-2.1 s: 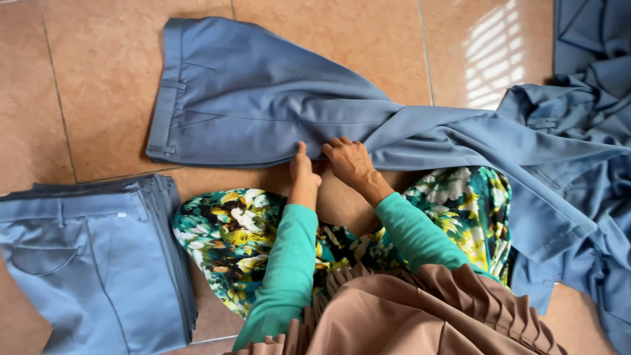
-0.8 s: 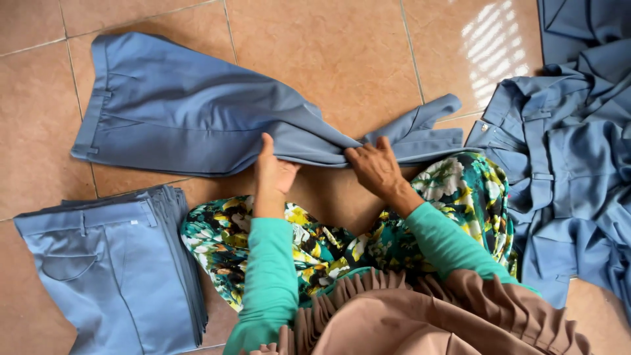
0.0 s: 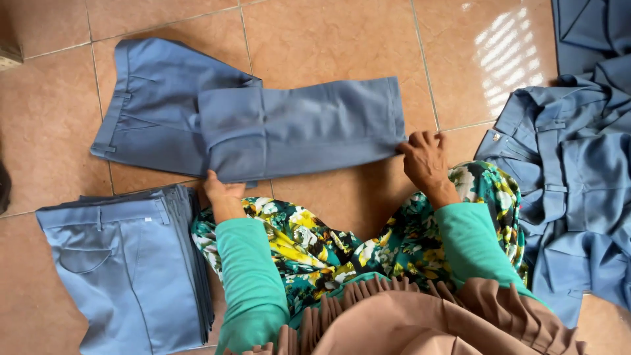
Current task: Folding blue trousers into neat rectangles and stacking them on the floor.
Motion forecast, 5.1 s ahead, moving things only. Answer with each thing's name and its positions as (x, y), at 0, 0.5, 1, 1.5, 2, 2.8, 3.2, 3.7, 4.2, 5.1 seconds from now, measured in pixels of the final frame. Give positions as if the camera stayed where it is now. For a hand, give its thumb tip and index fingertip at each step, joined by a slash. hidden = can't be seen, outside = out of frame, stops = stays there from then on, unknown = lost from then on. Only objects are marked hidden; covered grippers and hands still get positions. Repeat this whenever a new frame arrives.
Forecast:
blue trousers: (246, 120) (248, 127) (273, 120) (282, 124) (289, 130) (295, 127) (381, 110) (379, 106) (334, 109) (385, 112)
left hand: (203, 165)/(224, 165) (220, 166)/(230, 175) (282, 161)/(291, 183) (314, 180)/(315, 174) (320, 186)/(317, 187) (324, 190)/(322, 184) (379, 167)/(384, 167) (443, 178)/(445, 170) (409, 171)/(413, 165) (392, 170)/(390, 151)
right hand: (408, 152)/(403, 149) (379, 144)/(399, 136) (435, 133)/(467, 97) (446, 126)/(464, 104) (448, 131)/(462, 110) (441, 122)/(446, 118) (571, 93)/(564, 76) (493, 36)/(494, 33) (349, 128)/(350, 112) (495, 85)/(495, 62)

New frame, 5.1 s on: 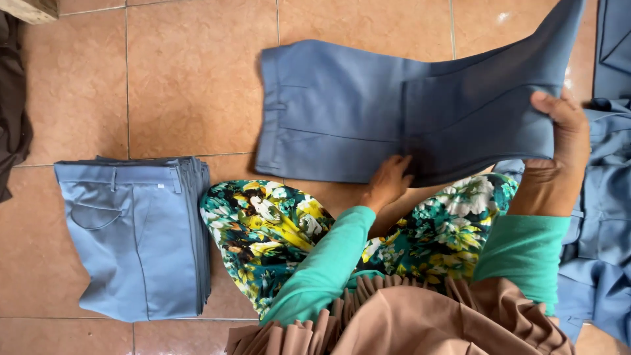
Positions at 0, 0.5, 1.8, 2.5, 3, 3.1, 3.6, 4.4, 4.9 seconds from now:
blue trousers: (409, 113) (366, 123) (318, 148) (346, 124) (338, 138) (338, 150) (264, 149) (124, 244) (112, 245)
left hand: (406, 173)/(407, 154) (307, 134)/(301, 134) (287, 180)/(279, 164) (363, 198)/(359, 207) (339, 182)/(329, 179) (340, 191)/(328, 181) (218, 196)/(211, 178) (134, 310)/(109, 322) (139, 278)/(93, 291)
right hand: (531, 99)/(534, 76) (356, 138)/(362, 119) (367, 201)/(355, 168) (376, 170)/(378, 162) (394, 153)/(388, 154) (408, 141)/(400, 145) (340, 71)/(350, 73) (184, 192)/(190, 169) (182, 185)/(155, 165)

